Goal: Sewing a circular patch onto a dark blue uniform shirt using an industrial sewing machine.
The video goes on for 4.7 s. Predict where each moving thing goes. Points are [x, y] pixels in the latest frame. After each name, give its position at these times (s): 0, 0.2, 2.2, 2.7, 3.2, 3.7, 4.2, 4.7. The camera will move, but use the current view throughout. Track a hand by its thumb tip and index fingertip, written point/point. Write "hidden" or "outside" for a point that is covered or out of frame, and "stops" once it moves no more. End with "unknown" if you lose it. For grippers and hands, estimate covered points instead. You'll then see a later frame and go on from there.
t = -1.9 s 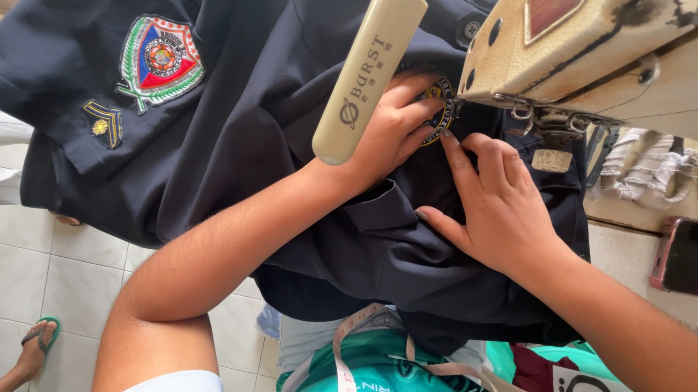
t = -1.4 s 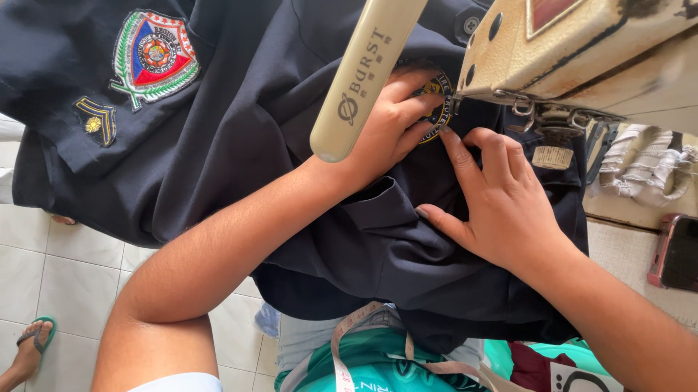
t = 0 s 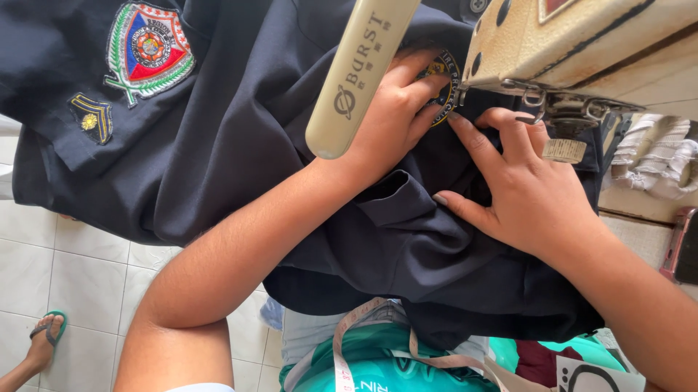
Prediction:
dark blue uniform shirt with patches: [316, 152] [316, 152] [316, 155] [315, 155] [317, 155] [318, 150] [335, 158] [336, 146]
left hand: [438, 104]/[445, 79] [437, 102]/[444, 76] [442, 100]/[443, 72] [442, 97]/[441, 71] [443, 97]/[442, 70] [438, 102]/[446, 68] [440, 111]/[437, 70] [438, 100]/[437, 62]

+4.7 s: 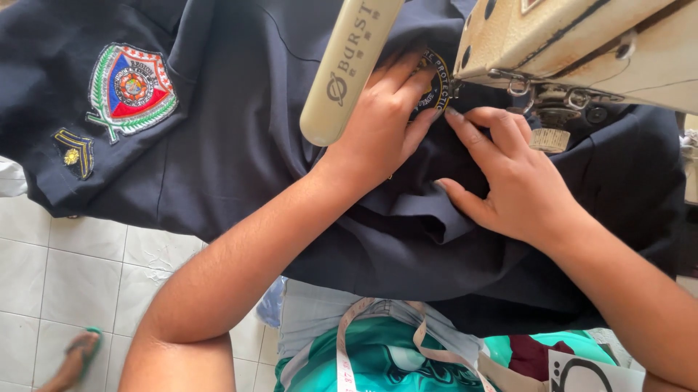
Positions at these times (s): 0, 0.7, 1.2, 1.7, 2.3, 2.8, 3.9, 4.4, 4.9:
left hand: [435, 106]/[434, 67] [430, 111]/[437, 70] [431, 109]/[435, 69] [432, 103]/[432, 64] [434, 95]/[433, 57] [431, 97]/[431, 53] [432, 89]/[429, 47] [434, 86]/[430, 48] [420, 88]/[429, 61]
right hand: [442, 181]/[452, 113] [448, 180]/[450, 110] [449, 179]/[449, 109] [455, 176]/[455, 107] [456, 168]/[460, 105] [460, 164]/[462, 99] [524, 224]/[500, 148] unknown

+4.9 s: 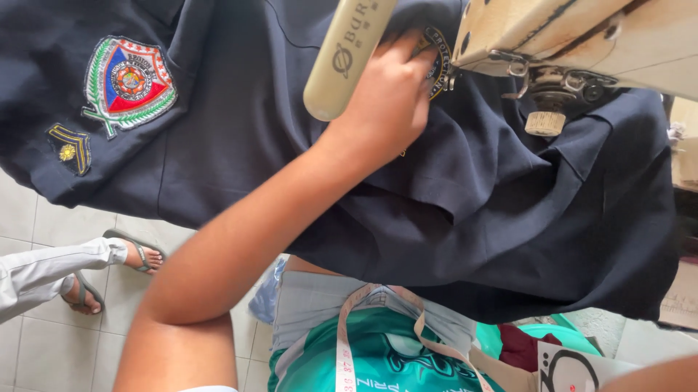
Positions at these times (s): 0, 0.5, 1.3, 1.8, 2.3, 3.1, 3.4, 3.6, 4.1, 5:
dark blue uniform shirt with patches: [338, 142] [346, 179] [385, 205] [370, 188] [361, 206] [363, 193] [360, 198] [358, 197] [356, 195] [360, 190]
left hand: [422, 83]/[432, 56] [429, 213]/[441, 157] [366, 139]/[396, 101] [266, 33]/outside [288, 5]/[274, 22] [426, 158]/[433, 136] [400, 138]/[420, 138] [406, 144]/[442, 126] [416, 143]/[440, 128] [417, 143]/[440, 120]
right hand: [591, 264]/[585, 253] [500, 221]/[496, 166] [434, 249]/[449, 221] [426, 260]/[443, 260] [514, 238]/[534, 206] [445, 244]/[461, 161] [437, 242]/[457, 160] [438, 243]/[451, 159] [437, 248]/[448, 162] [437, 243]/[449, 155]

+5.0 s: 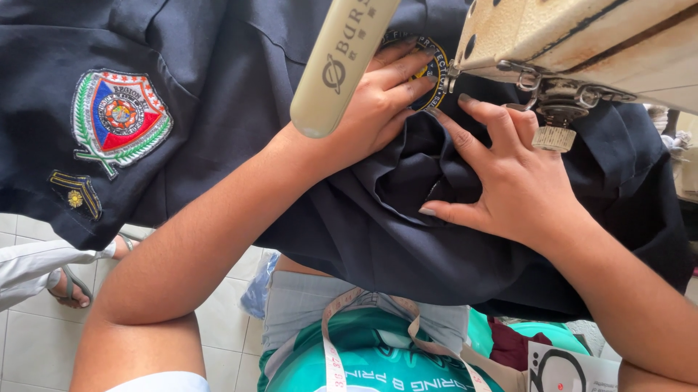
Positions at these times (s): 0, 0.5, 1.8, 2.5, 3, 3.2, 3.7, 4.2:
left hand: [407, 106]/[430, 80] [414, 99]/[430, 73] [412, 98]/[428, 62] [420, 93]/[431, 60] [418, 108]/[429, 61] [417, 114]/[429, 63] [416, 97]/[403, 84] [368, 199]/[373, 166]
right hand: [426, 208]/[439, 116] [427, 205]/[439, 110] [457, 200]/[464, 131] [467, 191]/[469, 127] unknown

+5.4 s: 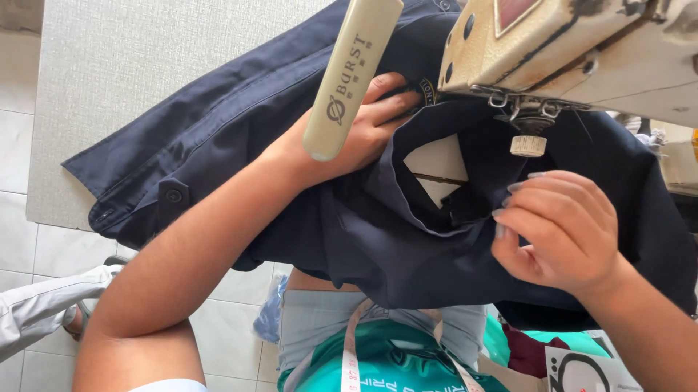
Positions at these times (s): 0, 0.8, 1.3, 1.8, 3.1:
dark blue uniform shirt with patches: [387, 180] [385, 186] [382, 184] [378, 187] [374, 188]
left hand: [391, 119]/[422, 118] [412, 116]/[419, 107] [413, 132]/[422, 90] [412, 134]/[419, 94] [417, 129]/[420, 81]
right hand: [505, 217]/[496, 211] [472, 158]/[446, 159] [447, 164]/[450, 113] [451, 169]/[437, 129] [461, 169]/[435, 129]

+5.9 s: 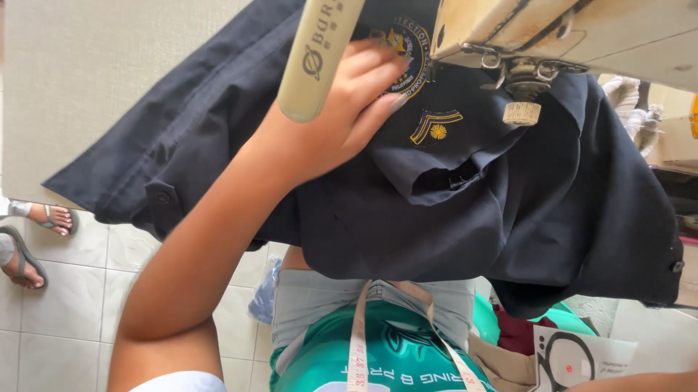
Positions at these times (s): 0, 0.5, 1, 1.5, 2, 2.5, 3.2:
dark blue uniform shirt with patches: [387, 158] [403, 163] [454, 171] [446, 164] [431, 161] [424, 156] [418, 155]
left hand: [400, 95]/[402, 69] [222, 214]/[213, 167] [359, 304]/[366, 233] [380, 198]/[412, 165] [408, 119]/[423, 92] [403, 113]/[417, 91] [402, 112]/[415, 90]
right hand: [625, 276]/[659, 253] [616, 165]/[618, 190] [592, 67]/[595, 72] [477, 168]/[464, 144] [452, 176]/[437, 103] [429, 179]/[427, 103] [432, 178]/[425, 104]

